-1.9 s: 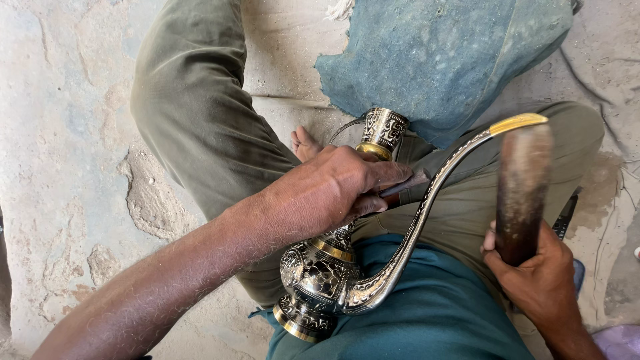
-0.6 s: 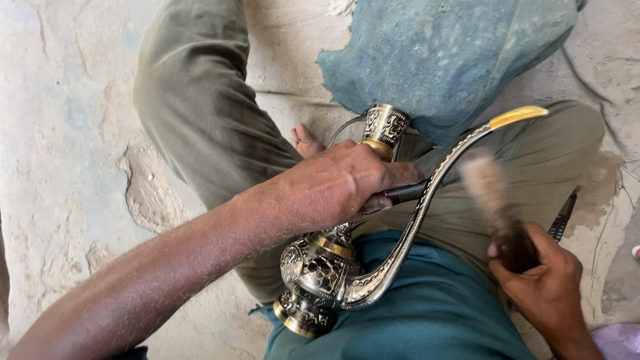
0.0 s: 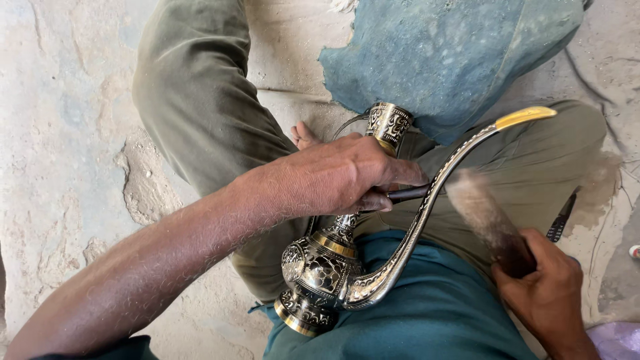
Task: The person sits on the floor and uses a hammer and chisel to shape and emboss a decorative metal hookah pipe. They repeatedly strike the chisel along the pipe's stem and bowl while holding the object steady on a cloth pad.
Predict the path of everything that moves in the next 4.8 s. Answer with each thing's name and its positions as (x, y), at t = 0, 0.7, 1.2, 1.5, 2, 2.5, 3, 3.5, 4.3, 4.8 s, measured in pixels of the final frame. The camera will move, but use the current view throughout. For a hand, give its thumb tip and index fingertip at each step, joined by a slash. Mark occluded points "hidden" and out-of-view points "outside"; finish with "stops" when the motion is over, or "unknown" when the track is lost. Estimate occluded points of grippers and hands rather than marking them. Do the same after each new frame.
thick wooden mallet stick: (491, 224) (498, 230) (524, 227) (587, 252) (519, 236) (534, 207) (545, 207) (496, 216) (564, 225) (563, 233)
dark metal chisel: (403, 194) (404, 197) (405, 201) (408, 201) (406, 200) (403, 183) (406, 180) (406, 184) (406, 195) (405, 198)
left hand: (395, 212)/(429, 181) (387, 218)/(428, 188) (391, 219)/(434, 188) (393, 220)/(435, 192) (388, 218)/(431, 193) (398, 201)/(427, 166) (396, 201)/(427, 167) (392, 203)/(427, 173) (389, 208)/(430, 179) (392, 212)/(435, 182)
right hand: (488, 254)/(502, 243) (499, 267)/(512, 250) (500, 260)/(519, 242) (504, 263)/(521, 255) (483, 266)/(500, 248) (509, 252)/(520, 236) (494, 252)/(505, 233) (494, 254)/(507, 241) (495, 252)/(515, 241) (501, 257)/(520, 247)

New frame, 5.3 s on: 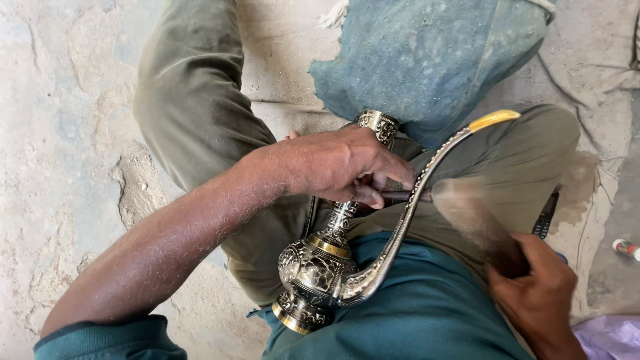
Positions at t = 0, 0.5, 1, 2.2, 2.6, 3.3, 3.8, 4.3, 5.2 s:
thick wooden mallet stick: (483, 228) (579, 255) (572, 254) (503, 200) (561, 201) (509, 212) (486, 213) (525, 218) (544, 218)
dark metal chisel: (396, 195) (403, 194) (404, 180) (403, 172) (404, 175) (405, 179) (402, 183) (402, 187) (398, 187)
left hand: (380, 210)/(423, 185) (382, 207)/(424, 184) (394, 194)/(419, 168) (386, 190)/(418, 156) (390, 195)/(421, 160) (388, 196)/(423, 168) (388, 201)/(423, 172) (383, 199)/(421, 172) (383, 200)/(427, 175)
right hand: (488, 259)/(506, 244) (495, 257)/(510, 249) (509, 250)/(531, 246) (485, 244)/(497, 226) (492, 243)/(506, 224) (486, 245)/(501, 234) (488, 250)/(502, 239) (489, 252)/(505, 237) (494, 252)/(509, 243)

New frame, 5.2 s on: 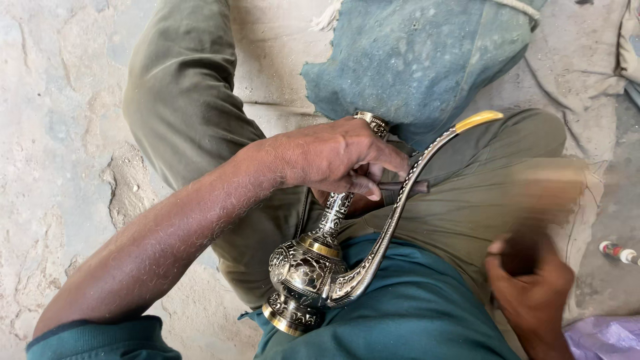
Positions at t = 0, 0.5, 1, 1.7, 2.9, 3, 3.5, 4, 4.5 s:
thick wooden mallet stick: (535, 218) (573, 247) (488, 196) (478, 204) (488, 215) (524, 214) (476, 215) (566, 260) (478, 220)
dark metal chisel: (393, 186) (400, 178) (398, 167) (396, 170) (396, 182) (391, 185) (393, 181) (398, 181) (393, 182)
left hand: (378, 199)/(421, 174) (384, 197)/(419, 171) (380, 182)/(421, 148) (384, 188)/(420, 157) (378, 195)/(415, 168) (382, 195)/(421, 165) (378, 197)/(424, 169) stops
right hand: (486, 252)/(501, 243) (495, 249)/(512, 249) (484, 239)/(495, 218) (479, 246)/(491, 226) (475, 249)/(492, 236) (481, 246)/(497, 239) (480, 255)/(491, 244) (491, 247)/(506, 247) (480, 261)/(492, 250)

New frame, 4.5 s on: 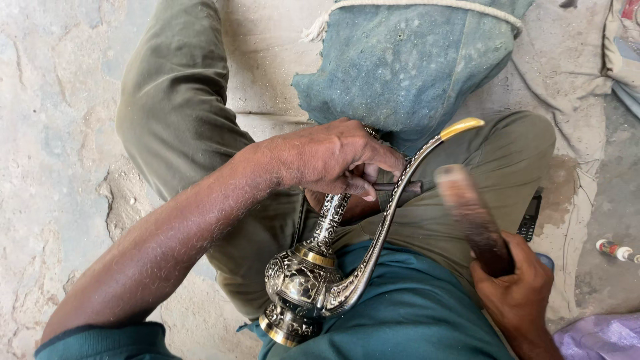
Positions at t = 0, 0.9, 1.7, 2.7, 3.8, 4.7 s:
thick wooden mallet stick: (474, 221) (538, 215) (484, 196) (546, 188) (511, 182) (545, 195)
dark metal chisel: (386, 187) (393, 179) (383, 185) (386, 175) (387, 175) (389, 164)
left hand: (375, 201)/(412, 175) (380, 188)/(413, 168) (374, 203)/(391, 175) (374, 192)/(399, 157) (368, 186)/(402, 153) (379, 179)/(402, 148)
right hand: (478, 261)/(489, 251) (481, 251)/(497, 237) (481, 238)/(494, 214) (484, 226)/(500, 206) (485, 231)/(497, 211) (479, 235)/(496, 217)

